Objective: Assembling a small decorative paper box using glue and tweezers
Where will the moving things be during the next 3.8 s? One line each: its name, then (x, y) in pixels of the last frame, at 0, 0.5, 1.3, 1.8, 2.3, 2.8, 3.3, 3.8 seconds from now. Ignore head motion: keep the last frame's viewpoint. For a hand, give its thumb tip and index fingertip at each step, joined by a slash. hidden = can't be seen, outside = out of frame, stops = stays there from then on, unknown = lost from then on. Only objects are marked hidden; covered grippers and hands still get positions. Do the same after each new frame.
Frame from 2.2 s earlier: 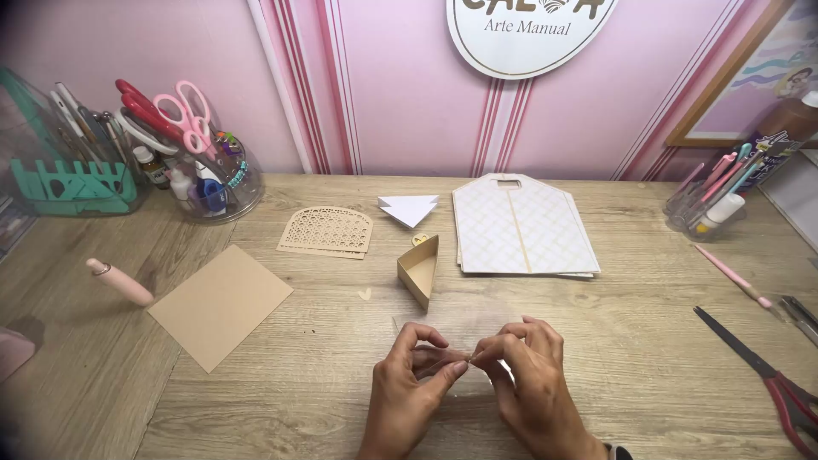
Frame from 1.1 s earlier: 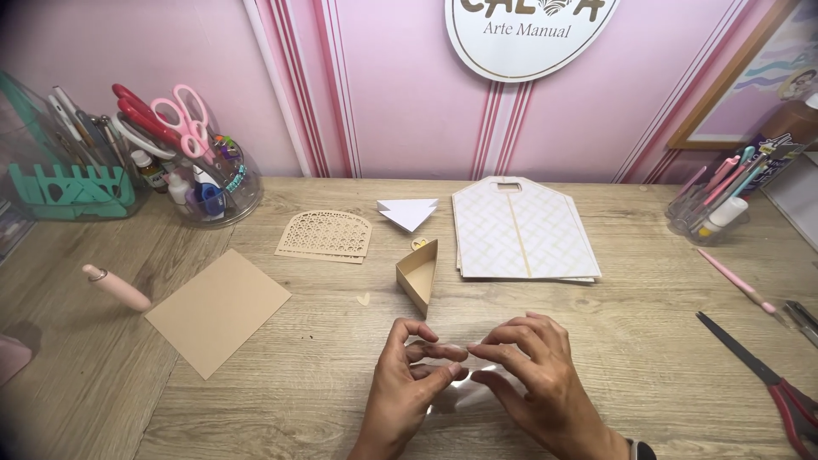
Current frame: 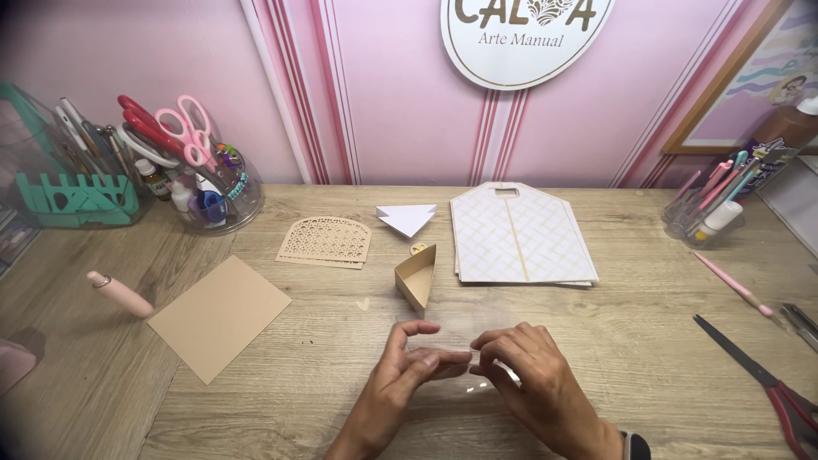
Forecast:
clear plastic sheet: (465, 355) (457, 361) (464, 369) stops
left hand: (437, 355)/(441, 333) (410, 401)/(452, 376) (462, 380)/(469, 362) (459, 378)/(472, 372) (457, 386)/(468, 368) (457, 386)/(467, 373) (457, 379)/(469, 369) (449, 375)/(461, 355)
right hand: (481, 362)/(484, 368) (477, 371)/(483, 376) (482, 369)/(483, 375) (479, 371)/(481, 376) (478, 376)/(474, 369) (474, 386)/(474, 364) (471, 395)/(469, 363) (487, 375)/(479, 340)

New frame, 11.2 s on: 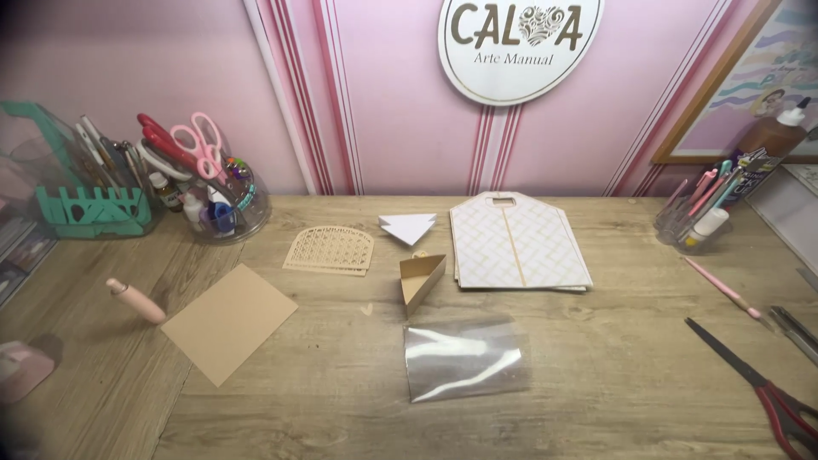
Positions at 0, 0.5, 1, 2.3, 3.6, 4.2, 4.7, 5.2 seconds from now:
clear plastic sheet: (467, 360) (472, 364) (482, 350) (477, 375) (477, 375) (475, 372) (469, 374) (484, 376)

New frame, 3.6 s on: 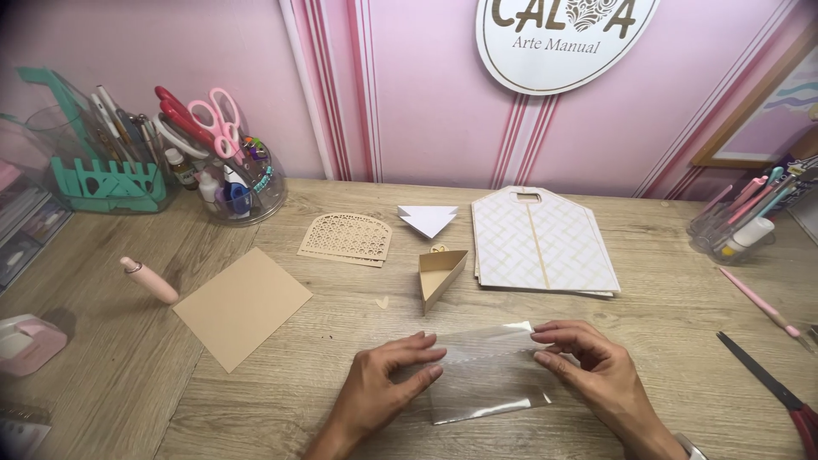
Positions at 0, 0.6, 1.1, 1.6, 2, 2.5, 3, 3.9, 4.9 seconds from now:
clear plastic sheet: (488, 372) (486, 369) (479, 371) (494, 373) (498, 353) (472, 355) (471, 356) (451, 383) (380, 308)
triangular kraft paper box: (438, 276) (438, 276) (438, 276) (438, 276) (438, 276) (438, 276) (438, 276) (438, 276) (457, 327)
left hand: (440, 374)/(443, 350) (457, 372)/(456, 352) (455, 372)/(456, 353) (460, 433)/(454, 328) (471, 429)/(452, 327) (467, 436)/(442, 340) (448, 432)/(448, 335) (436, 445)/(438, 359) (403, 387)/(384, 295)
right hand: (538, 359)/(535, 344) (513, 368)/(511, 343) (503, 368)/(496, 339) (531, 418)/(526, 321) (536, 400)/(551, 298) (502, 400)/(526, 291) (497, 379)/(484, 340) (489, 314)/(473, 288) (451, 344)/(457, 339)

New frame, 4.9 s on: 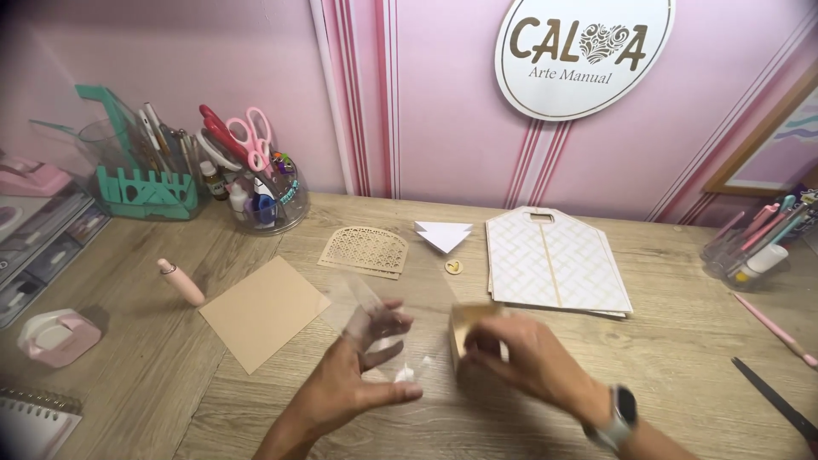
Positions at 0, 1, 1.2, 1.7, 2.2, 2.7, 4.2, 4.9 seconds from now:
clear plastic sheet: (399, 319) (513, 356) (500, 345) (497, 338) (499, 338) (500, 333) (507, 345) (505, 337)
triangular kraft paper box: (474, 340) (489, 368) (479, 362) (476, 363) (478, 364) (487, 364) stops
left hand: (422, 394)/(405, 306) (468, 408)/(469, 310) (450, 386)/(453, 322) (446, 384)/(448, 342) (453, 390)/(453, 344) (459, 371)/(469, 320) (455, 387)/(458, 346) (461, 371)/(457, 315)
right hand: (467, 358)/(473, 353) (525, 371)/(513, 345) (518, 375)/(512, 353) (515, 381)/(516, 367) (515, 379)/(511, 365) (552, 351)/(555, 303) (500, 376)/(494, 333) (551, 381)/(563, 287)

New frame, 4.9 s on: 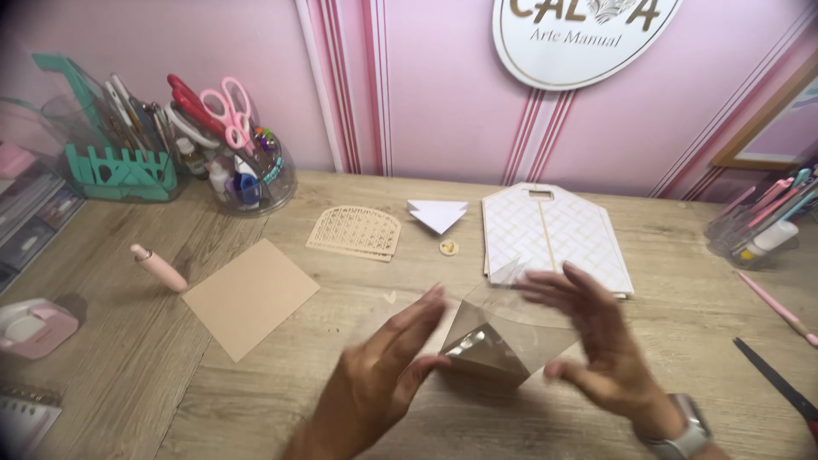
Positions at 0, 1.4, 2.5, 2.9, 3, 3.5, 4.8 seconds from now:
clear plastic sheet: (496, 327) (496, 328) (504, 329) (507, 330) (497, 336) (498, 352) (503, 345)
triangular kraft paper box: (482, 358) (482, 358) (501, 375) (490, 359) (489, 363) (485, 378) (487, 376)
left hand: (449, 362)/(444, 305) (444, 350)/(453, 314) (521, 363)/(583, 318) (487, 403)/(471, 264) (483, 400)/(472, 288) (488, 409)/(483, 318) (458, 388)/(454, 379)
right hand: (544, 372)/(559, 272) (541, 348)/(543, 305) (489, 393)/(477, 376) (568, 372)/(548, 262) (544, 368)/(523, 262) (502, 356)/(474, 310) (505, 357)/(487, 300)

